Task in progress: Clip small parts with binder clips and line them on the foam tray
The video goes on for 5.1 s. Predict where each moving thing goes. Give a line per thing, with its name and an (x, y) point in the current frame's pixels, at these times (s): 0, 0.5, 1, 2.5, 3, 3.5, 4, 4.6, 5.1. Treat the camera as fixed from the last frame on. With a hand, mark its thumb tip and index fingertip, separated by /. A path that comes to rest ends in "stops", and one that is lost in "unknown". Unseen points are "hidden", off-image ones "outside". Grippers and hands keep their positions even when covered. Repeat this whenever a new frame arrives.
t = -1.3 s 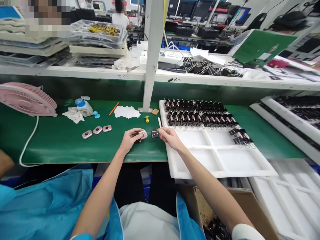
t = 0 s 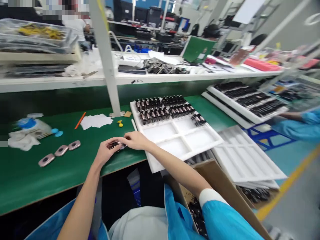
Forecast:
pink watch-case part: (121, 143) (123, 144) (124, 145) (195, 120) stops
black binder clip: (114, 145) (116, 146) (116, 145) (196, 124) stops
black binder clip: (127, 139) (127, 142) hidden (192, 118) stops
pink watch-case part: (74, 145) (74, 145) (74, 145) (74, 145) (77, 146) (125, 134) (126, 133) (120, 135) (112, 138)
black binder clip: hidden hidden hidden hidden hidden hidden (209, 168) (188, 120) (138, 127)
left hand: (123, 145)/(122, 139) (124, 146)/(126, 140) (124, 145)/(125, 141) (115, 139)/(116, 137) (78, 144)/(75, 147) (122, 137)/(119, 134) (125, 135)/(119, 130) (123, 135)/(119, 133) (118, 136)/(117, 133)
right hand: (119, 138)/(125, 143) (123, 134)/(125, 136) (121, 136)/(126, 141) (211, 155)/(202, 154) unknown

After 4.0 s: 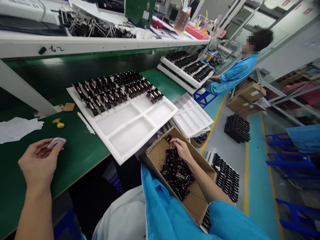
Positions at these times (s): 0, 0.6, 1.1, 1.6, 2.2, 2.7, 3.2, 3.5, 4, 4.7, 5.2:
pink watch-case part: (57, 143) (44, 151) (25, 161) (19, 164) (21, 165) (38, 148) (51, 144) (50, 145) (46, 151) (34, 166) (41, 167)
black binder clip: (170, 139) (139, 101) (78, 127) (60, 144) (57, 147) (52, 152) (55, 156) (54, 156) (51, 159) (40, 162) (49, 163)
black binder clip: hidden hidden hidden hidden hidden hidden hidden hidden (166, 128) (73, 145) (70, 151)
left hand: (66, 143)/(54, 139) (60, 145)/(54, 143) (48, 151)/(49, 145) (43, 155)/(46, 147) (51, 154)/(50, 147) (47, 146)/(36, 142) (58, 146)/(43, 145) (57, 147)/(42, 144) (56, 149)/(49, 144) (55, 155)/(58, 148) (64, 156)/(67, 148)
right hand: (174, 142)/(170, 142) (147, 95)/(145, 109) (80, 133)/(88, 126) (57, 137)/(68, 141) (57, 143)/(61, 143) (187, 124)/(180, 124) (168, 156)/(168, 155) (168, 148)/(170, 150) (169, 132)/(167, 133) (73, 142)/(77, 143) (73, 147)/(74, 148)

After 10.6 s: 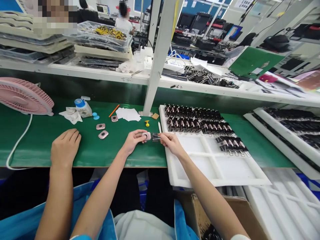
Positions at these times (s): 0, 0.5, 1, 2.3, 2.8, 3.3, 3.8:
pink watch-case part: (146, 136) (146, 136) (138, 127) (141, 132) (144, 135) (148, 139) (148, 142)
black binder clip: (155, 137) (152, 137) (140, 135) (138, 139) (140, 141) stops
black binder clip: hidden hidden hidden hidden (160, 137) (156, 140) (154, 142)
left hand: (147, 137)/(147, 133) (149, 138)/(148, 134) (148, 131)/(144, 124) (150, 134)/(148, 129) (149, 137)/(146, 133) (150, 141)/(150, 136) (151, 143)/(152, 139)

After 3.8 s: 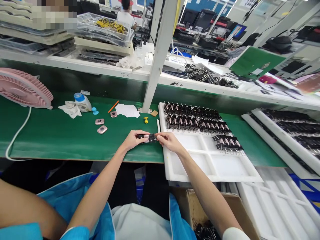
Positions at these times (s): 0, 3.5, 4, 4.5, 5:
pink watch-case part: (146, 138) (215, 141) stops
black binder clip: (140, 136) (216, 146) stops
black binder clip: (153, 138) (213, 137) stops
pink watch-case part: (114, 114) hidden (146, 132) (145, 132) (143, 128)

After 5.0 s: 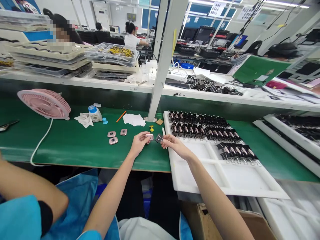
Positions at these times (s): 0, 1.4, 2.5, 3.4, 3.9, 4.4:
pink watch-case part: (150, 137) (150, 136) (155, 139) (153, 141) stops
black binder clip: (159, 139) (156, 140) (150, 140) (147, 140) (148, 143) (149, 141)
left hand: (152, 137)/(150, 134) (154, 139)/(152, 133) (157, 140)/(154, 135) (155, 142)/(155, 139) (156, 145)/(158, 142) (156, 143)/(156, 137)
right hand: (164, 141)/(163, 141) (176, 143)/(176, 137) unknown

